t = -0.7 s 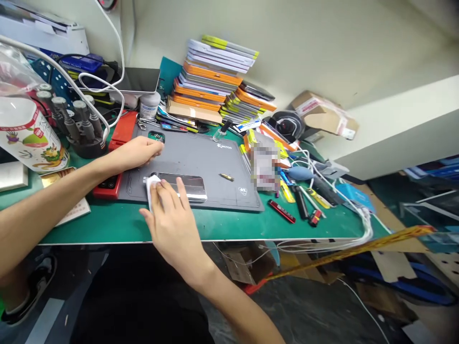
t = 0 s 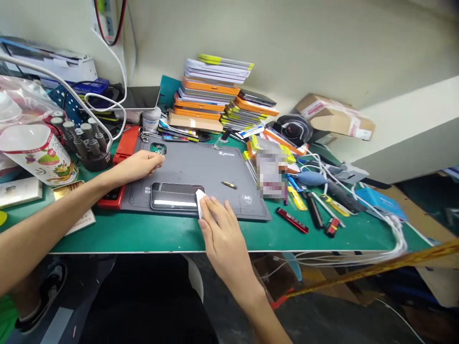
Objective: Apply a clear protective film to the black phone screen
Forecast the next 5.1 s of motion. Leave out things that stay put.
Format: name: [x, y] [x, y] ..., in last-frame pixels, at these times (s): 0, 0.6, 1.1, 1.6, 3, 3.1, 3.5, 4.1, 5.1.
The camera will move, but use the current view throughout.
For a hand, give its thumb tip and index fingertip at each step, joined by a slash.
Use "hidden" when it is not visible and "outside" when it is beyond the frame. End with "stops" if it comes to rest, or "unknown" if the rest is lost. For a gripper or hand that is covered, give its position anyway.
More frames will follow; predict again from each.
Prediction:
white cleaning wipe: [200, 201] [199, 199] [195, 191] [192, 187] [196, 199] [203, 212] [210, 215] [208, 207] [152, 215]
left hand: [165, 160]/[153, 167] [165, 163]/[153, 169] [162, 166]/[149, 172] [163, 166]/[148, 172] [166, 171]/[165, 176] [167, 171]/[168, 173] [172, 167]/[167, 174] [172, 168]/[167, 175] [168, 188]/[170, 184]
right hand: [201, 215]/[198, 193] [201, 206]/[197, 187] [199, 202]/[192, 184] [196, 204]/[191, 184] [200, 222]/[199, 197] [203, 222]/[201, 200] [217, 216]/[210, 206] [219, 213]/[209, 205] [163, 215]/[149, 207]

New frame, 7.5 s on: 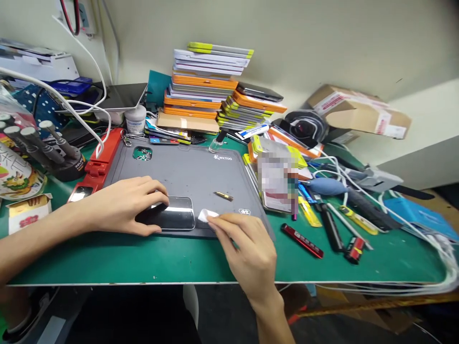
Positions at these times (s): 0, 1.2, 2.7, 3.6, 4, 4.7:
white cleaning wipe: [208, 216] [215, 228] [222, 209] stops
left hand: [159, 226]/[166, 206] [153, 226]/[164, 214] [105, 227]/[134, 213] [117, 224]/[133, 212] [116, 223]/[133, 214] [118, 225]/[137, 213]
right hand: [218, 223]/[210, 219] [213, 220]/[197, 212] [189, 236]/[178, 231] [193, 236]/[181, 229] [194, 235]/[181, 229] [191, 230]/[185, 211]

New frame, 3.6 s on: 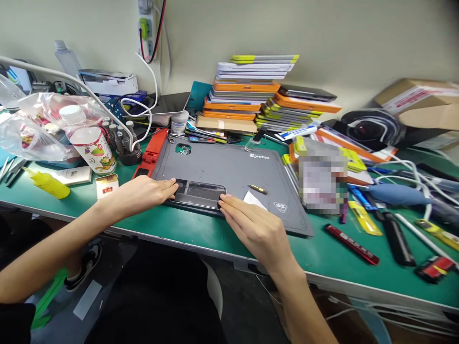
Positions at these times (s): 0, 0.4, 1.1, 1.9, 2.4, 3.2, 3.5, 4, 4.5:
left hand: [165, 195]/[177, 189] [165, 193]/[177, 190] [167, 194]/[180, 189] [162, 195]/[178, 191] [171, 199]/[180, 189] [169, 198]/[185, 188] [169, 198]/[184, 188] [168, 197]/[186, 186] [169, 197]/[180, 187]
right hand: [228, 211]/[217, 204] [228, 210]/[218, 203] [226, 207]/[221, 191] [227, 207]/[218, 191] [226, 207]/[219, 192] [236, 205]/[220, 190] [228, 205]/[219, 191] stops

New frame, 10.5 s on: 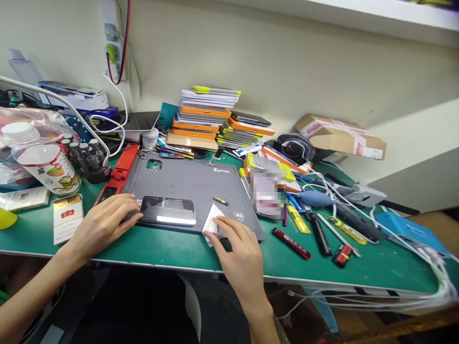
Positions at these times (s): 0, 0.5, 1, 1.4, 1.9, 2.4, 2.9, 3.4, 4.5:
white cleaning wipe: [213, 222] [193, 217] [172, 210] [190, 222] [162, 210] [173, 219] [181, 223] [195, 232] [179, 231]
left hand: [137, 215]/[138, 210] [140, 222]/[141, 203] [141, 222]/[141, 205] [141, 222]/[141, 205] [141, 224]/[141, 206] [142, 225]/[140, 207] [142, 226]/[141, 208] [142, 226]/[141, 208] [129, 217]/[142, 206]
right hand: [212, 231]/[213, 220] [197, 216]/[191, 213] [171, 214]/[166, 205] [194, 229]/[188, 214] [164, 216]/[161, 205] [174, 225]/[168, 213] [183, 231]/[175, 219] [199, 244]/[187, 224] [186, 245]/[179, 220]

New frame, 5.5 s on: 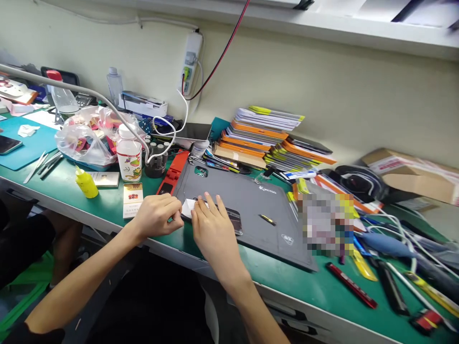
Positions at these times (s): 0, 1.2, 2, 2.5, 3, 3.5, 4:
white cleaning wipe: [189, 208] [223, 211] [223, 224] [231, 224] [233, 231] [234, 226] [189, 201]
right hand: [196, 214]/[195, 204] [231, 218]/[229, 208] [234, 236]/[232, 220] [242, 239]/[241, 220] [244, 244]/[244, 224] [240, 242]/[242, 223] [187, 211]/[194, 195]

